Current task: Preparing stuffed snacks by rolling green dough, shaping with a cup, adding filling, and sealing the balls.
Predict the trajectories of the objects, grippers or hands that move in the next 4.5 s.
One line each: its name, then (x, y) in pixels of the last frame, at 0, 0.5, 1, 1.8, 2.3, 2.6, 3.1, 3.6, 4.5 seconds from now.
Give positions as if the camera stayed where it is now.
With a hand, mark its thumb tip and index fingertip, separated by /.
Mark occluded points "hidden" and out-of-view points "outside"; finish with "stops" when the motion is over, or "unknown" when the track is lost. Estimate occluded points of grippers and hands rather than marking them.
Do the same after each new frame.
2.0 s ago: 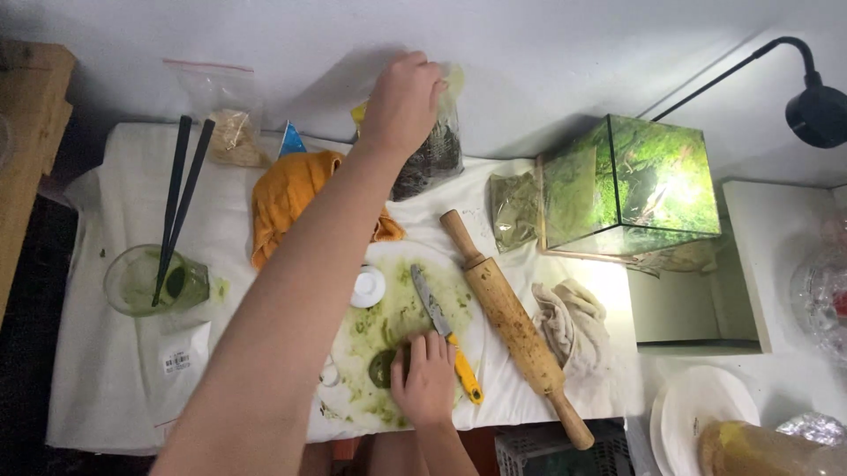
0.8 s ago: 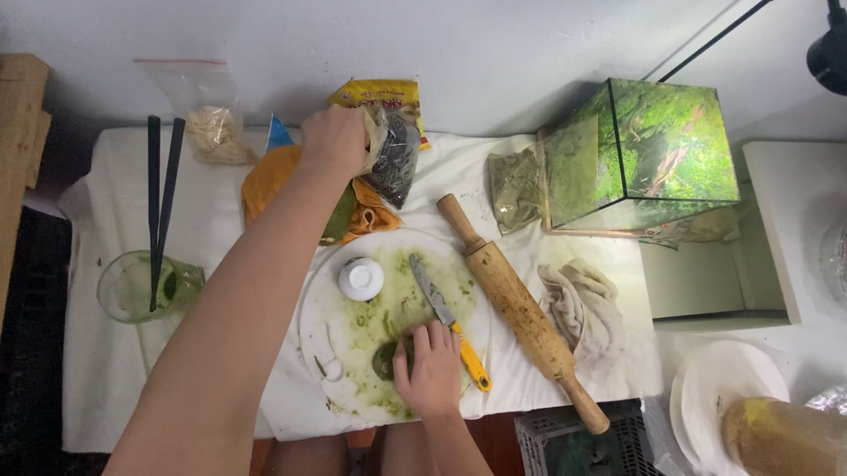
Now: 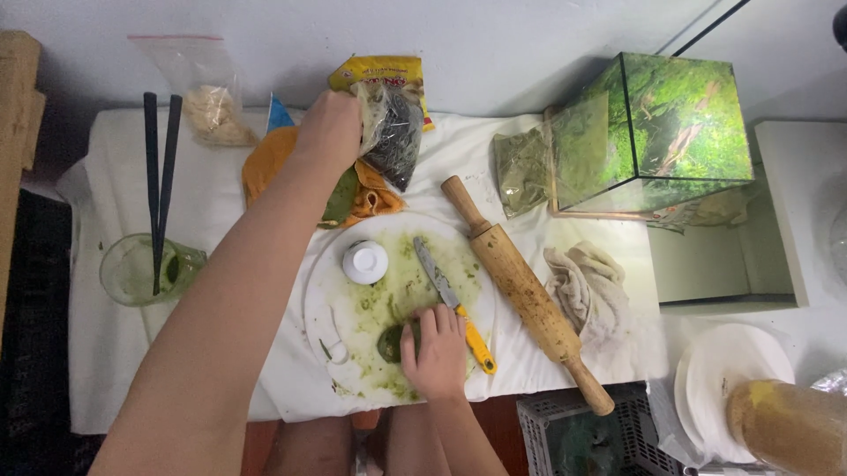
left hand: (351, 129)/(351, 126) (344, 123)/(345, 122) (350, 102)/(348, 100) (351, 194)/(355, 189) (400, 349)/(401, 342) (397, 352)/(407, 343) (389, 349)/(409, 340) (396, 348)/(397, 331) (383, 361)/(392, 347)
right hand: (408, 330)/(416, 319) (427, 336)/(435, 322) (426, 335)/(434, 323) (432, 331)/(438, 319) (452, 328)/(459, 316) (452, 327)/(460, 314) (448, 325)/(457, 312) (447, 325)/(454, 314) (421, 345)/(421, 337)

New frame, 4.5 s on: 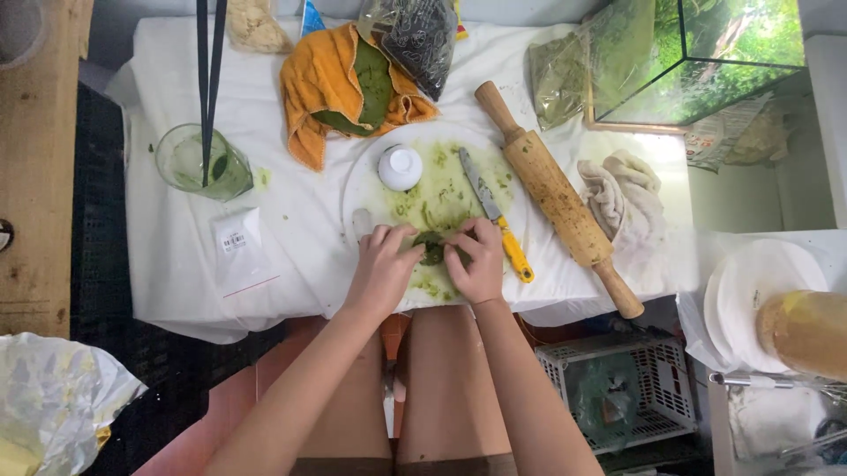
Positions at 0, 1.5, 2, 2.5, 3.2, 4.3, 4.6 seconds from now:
zip bag of almond slices: (255, 25) (254, 8) outside (423, 413) (404, 426) (399, 437) (398, 434)
left hand: (413, 262)/(421, 250) outside outside (401, 379)/(408, 370) (407, 451)/(404, 455) (397, 450)/(400, 450) (397, 440)/(406, 431)
right hand: (450, 247)/(450, 240) (458, 236)/(461, 229) (464, 229)/(467, 227) (424, 404)/(422, 392) (413, 440)/(417, 438) (397, 471)/(410, 469) (405, 467)/(411, 468)

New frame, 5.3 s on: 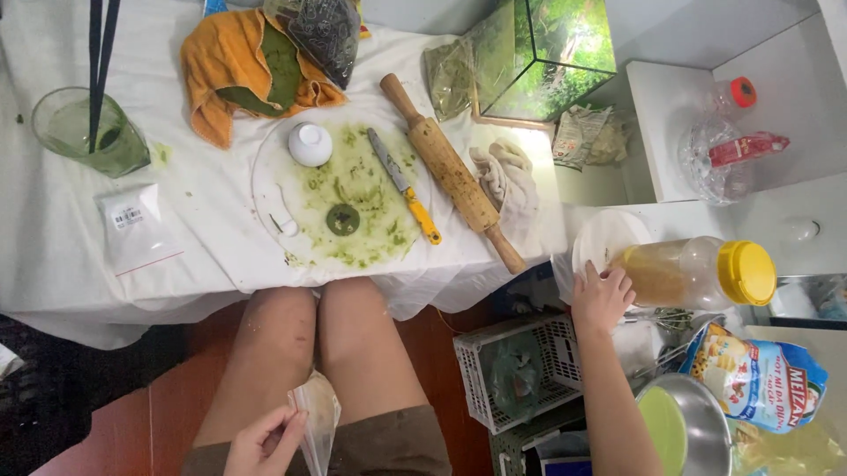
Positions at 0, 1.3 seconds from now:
left hand: (302, 423)/(307, 417) (287, 416)/(290, 426)
right hand: (578, 277)/(589, 264) (592, 263)/(599, 263)

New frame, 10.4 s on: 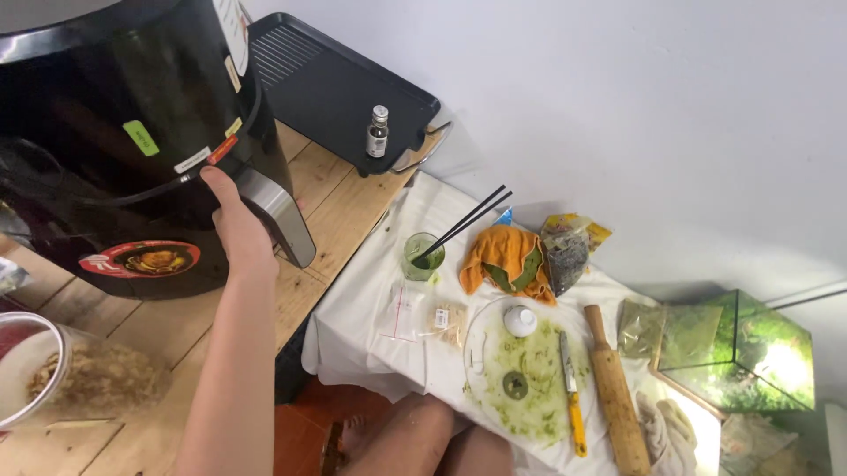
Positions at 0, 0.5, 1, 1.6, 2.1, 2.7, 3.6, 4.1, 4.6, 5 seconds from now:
yellow-handled knife: (572, 391) (572, 391) (572, 391) (572, 391) (572, 391) (572, 391) (572, 391) (566, 407) (544, 416) (575, 396)
round parchment paper sheet: hidden hidden (613, 395) (326, 280) (306, 258) (288, 263) (264, 199) hidden hidden hidden
black air fryer basket: (165, 218) (180, 216) (258, 248) (295, 239) (327, 257) (320, 262) (291, 209) (336, 224) (336, 246) (336, 246)
left hand: (203, 172)/(256, 184) (303, 219)/(299, 226) (400, 315)/(385, 308) (439, 313)/(418, 304) (454, 320)/(424, 317) (445, 321)/(428, 323) (323, 277)/(294, 276) (344, 246)/(313, 230) (360, 365)/(341, 337) (414, 350)/(419, 333)

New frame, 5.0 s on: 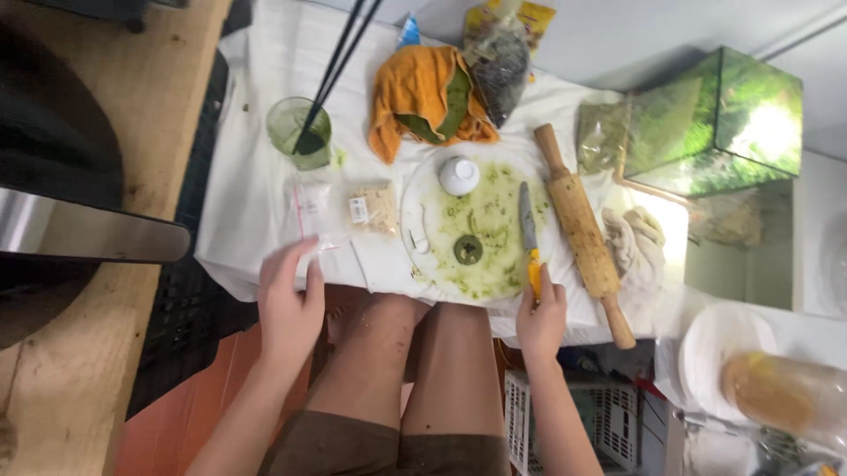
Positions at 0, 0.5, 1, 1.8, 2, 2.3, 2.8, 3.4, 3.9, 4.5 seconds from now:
zip bag of almond slices: (357, 209) (357, 209) (357, 209) (369, 205) (371, 205) (370, 205) (365, 200) (371, 195) (361, 217) (355, 233)
yellow-handled knife: (532, 247) (521, 225) stops
left hand: (317, 267)/(316, 245) (285, 226)/(274, 213) (292, 224)/(273, 206) (367, 223)/(362, 216) (373, 221)/(371, 224) (363, 212)/(368, 225) (367, 213)/(358, 222) (370, 213)/(363, 222) (343, 260)/(350, 245) (338, 264)/(345, 252)
right hand: (530, 288)/(544, 266) (493, 298)/(496, 281) (442, 309)/(438, 293) (364, 241)/(372, 212) (364, 238)/(370, 223) (372, 227)/(374, 230) (374, 222)/(379, 223) (375, 211)/(380, 221) (377, 232)/(389, 234) (377, 259)/(379, 216)

